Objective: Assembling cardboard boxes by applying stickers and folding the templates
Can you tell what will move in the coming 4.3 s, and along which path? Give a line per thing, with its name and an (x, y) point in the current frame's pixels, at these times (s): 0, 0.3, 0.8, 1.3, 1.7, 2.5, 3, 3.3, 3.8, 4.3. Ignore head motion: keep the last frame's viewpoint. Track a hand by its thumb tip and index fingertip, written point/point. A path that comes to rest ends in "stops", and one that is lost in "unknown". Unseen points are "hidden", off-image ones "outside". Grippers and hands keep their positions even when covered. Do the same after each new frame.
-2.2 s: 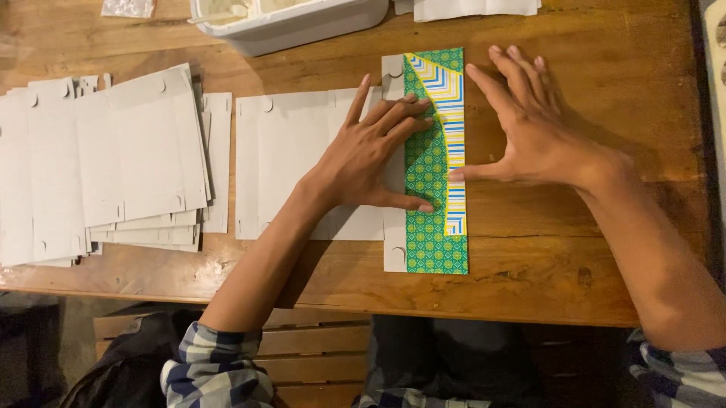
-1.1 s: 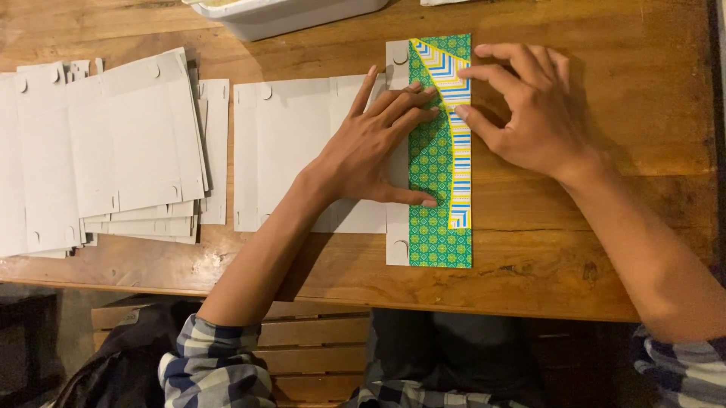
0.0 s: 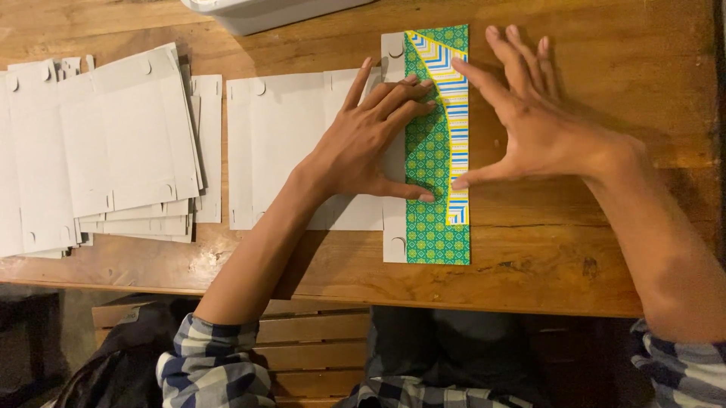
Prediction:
green patterned cardboard box template: (379, 148) (379, 148) (380, 148) (380, 148) (379, 149) (381, 155) (391, 147) (440, 131) (402, 55) (359, 84)
left hand: (435, 203)/(433, 107) (436, 203)/(435, 107) (436, 203)/(436, 107) (436, 203)/(436, 107) (433, 203)/(434, 108) (372, 95)/(370, 64) (369, 94)/(363, 64) (310, 80)/(336, 53) (147, 41)/(269, 51) (78, 23)/outside
right hand: (460, 190)/(452, 60) (457, 204)/(446, 68) (461, 131)/(476, 35) (462, 88)/(489, 31) (456, 132)/(476, 33) (457, 179)/(418, 178) (508, 143)/(496, 139) (625, 96)/(616, 66) outside (617, 8)/outside

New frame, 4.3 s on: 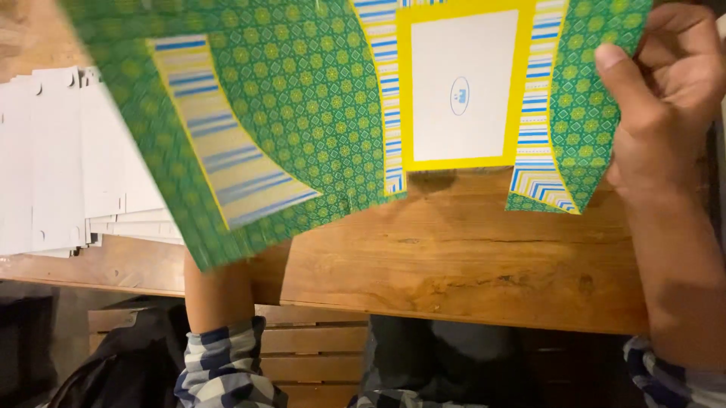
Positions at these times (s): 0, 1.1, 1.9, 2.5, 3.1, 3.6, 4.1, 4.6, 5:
green patterned cardboard box template: (369, 108) (410, 168) (413, 171) (384, 171) (383, 172) (383, 170) (383, 169) (377, 172) (380, 175)
left hand: (131, 51)/(290, 17) (232, 35)/(291, 40) (456, 229)/(463, 124) (445, 222)/(452, 123) (433, 232)/(437, 112) (439, 244)/(433, 107) stops
right hand: (604, 49)/(645, 26) (520, 136)/(539, 125) (525, 112)/(531, 122) (460, 165)/(445, 134) (441, 167)/(445, 115) (443, 165)/(467, 95) (464, 144)/(484, 78) (469, 219)/(505, 168) (468, 192)/(503, 140)

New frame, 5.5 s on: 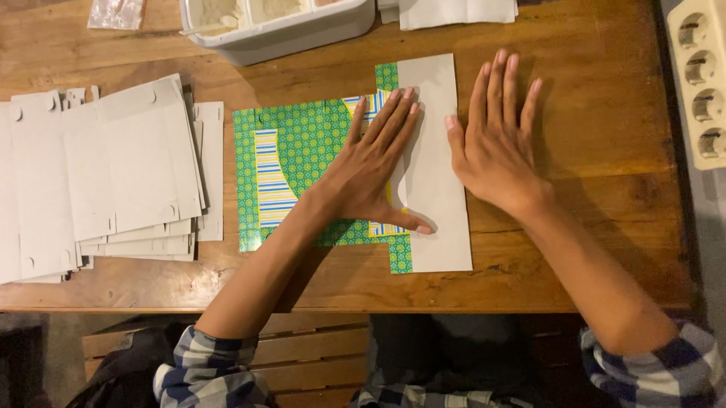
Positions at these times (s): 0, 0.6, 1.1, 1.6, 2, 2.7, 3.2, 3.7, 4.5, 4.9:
left hand: (430, 237)/(418, 107) (432, 234)/(419, 109) (429, 235)/(418, 109) (427, 236)/(418, 109) (427, 237)/(419, 111) (427, 237)/(417, 110) (425, 238)/(417, 111) (426, 240)/(417, 110) (425, 237)/(415, 106) (415, 194)/(393, 71)
right hand: (449, 119)/(485, 64) (451, 111)/(491, 58) (441, 196)/(473, 143) (445, 243)/(461, 190) (452, 172)/(477, 119) (471, 92)/(500, 44) (454, 220)/(476, 166) (452, 189)/(484, 136) (448, 107)/(480, 51) (455, 194)/(399, 168)

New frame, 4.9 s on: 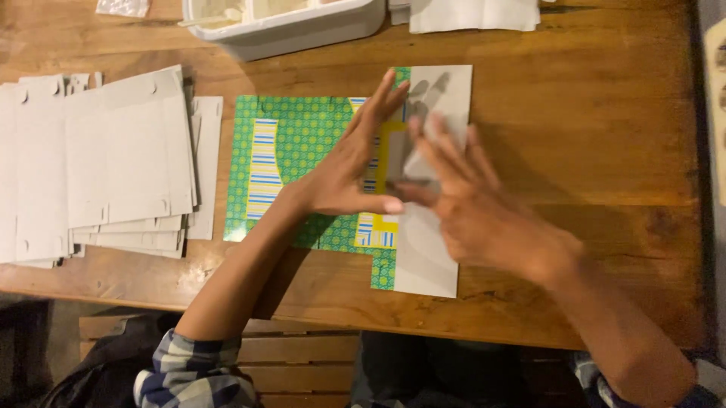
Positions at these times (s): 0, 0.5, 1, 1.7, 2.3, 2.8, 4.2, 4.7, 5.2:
green patterned cardboard box template: (365, 177) (376, 177) (427, 51) (471, 71) (393, 137) (373, 178) (411, 194) stops
left hand: (406, 214)/(391, 81) (351, 153)/(396, 81) (83, 85)/(240, 62) (325, 88)/(325, 45) (215, 45)/(207, 14) (270, 66)/(262, 51) (447, 325)/(457, 289) (460, 330)/(464, 314) (460, 328)/(462, 317)
right hand: (453, 214)/(395, 182) (495, 175)/(490, 158) (651, 42)/(694, 29) (580, 71)/(605, 31) (499, 225)/(515, 190) (501, 290)/(496, 288) (475, 316)/(468, 301) (474, 320)/(488, 273) (472, 292)/(496, 245)

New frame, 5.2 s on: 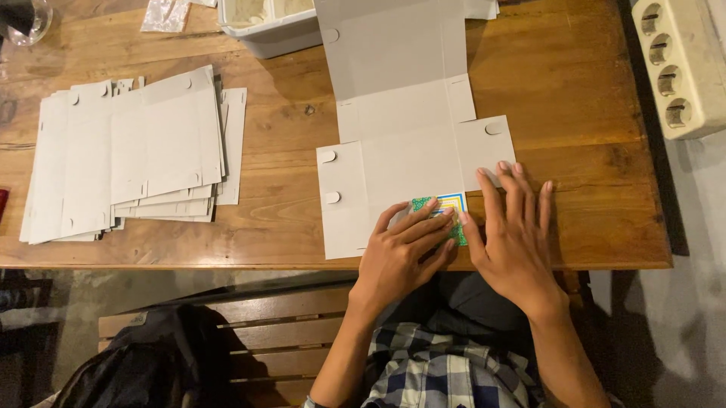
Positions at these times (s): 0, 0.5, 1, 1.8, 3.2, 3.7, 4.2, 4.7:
right hand: (463, 213)/(480, 173) (462, 194)/(479, 160) (463, 225)/(475, 174) (459, 202)/(480, 159) (466, 233)/(489, 171) (462, 207)/(495, 159) (462, 196)/(489, 157) (465, 231)/(477, 175)

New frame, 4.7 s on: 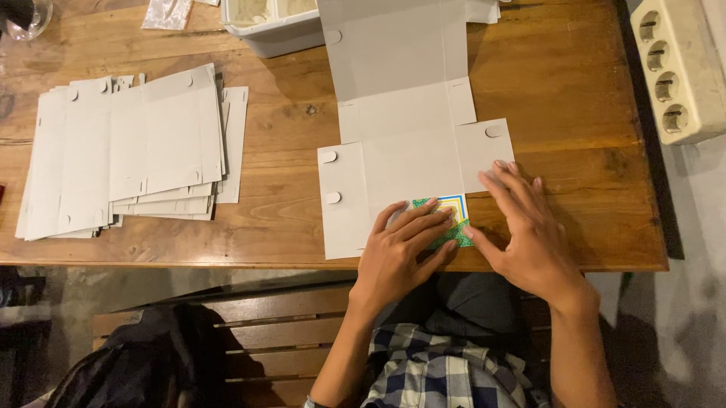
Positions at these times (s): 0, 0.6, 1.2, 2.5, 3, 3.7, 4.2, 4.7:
left hand: (455, 242)/(453, 227) (360, 270)/(300, 242) (366, 277)/(325, 241) (389, 368)/(407, 364) unknown
right hand: (466, 232)/(478, 176) (465, 247)/(444, 210) (450, 241)/(418, 217) (444, 231)/(405, 211) stops

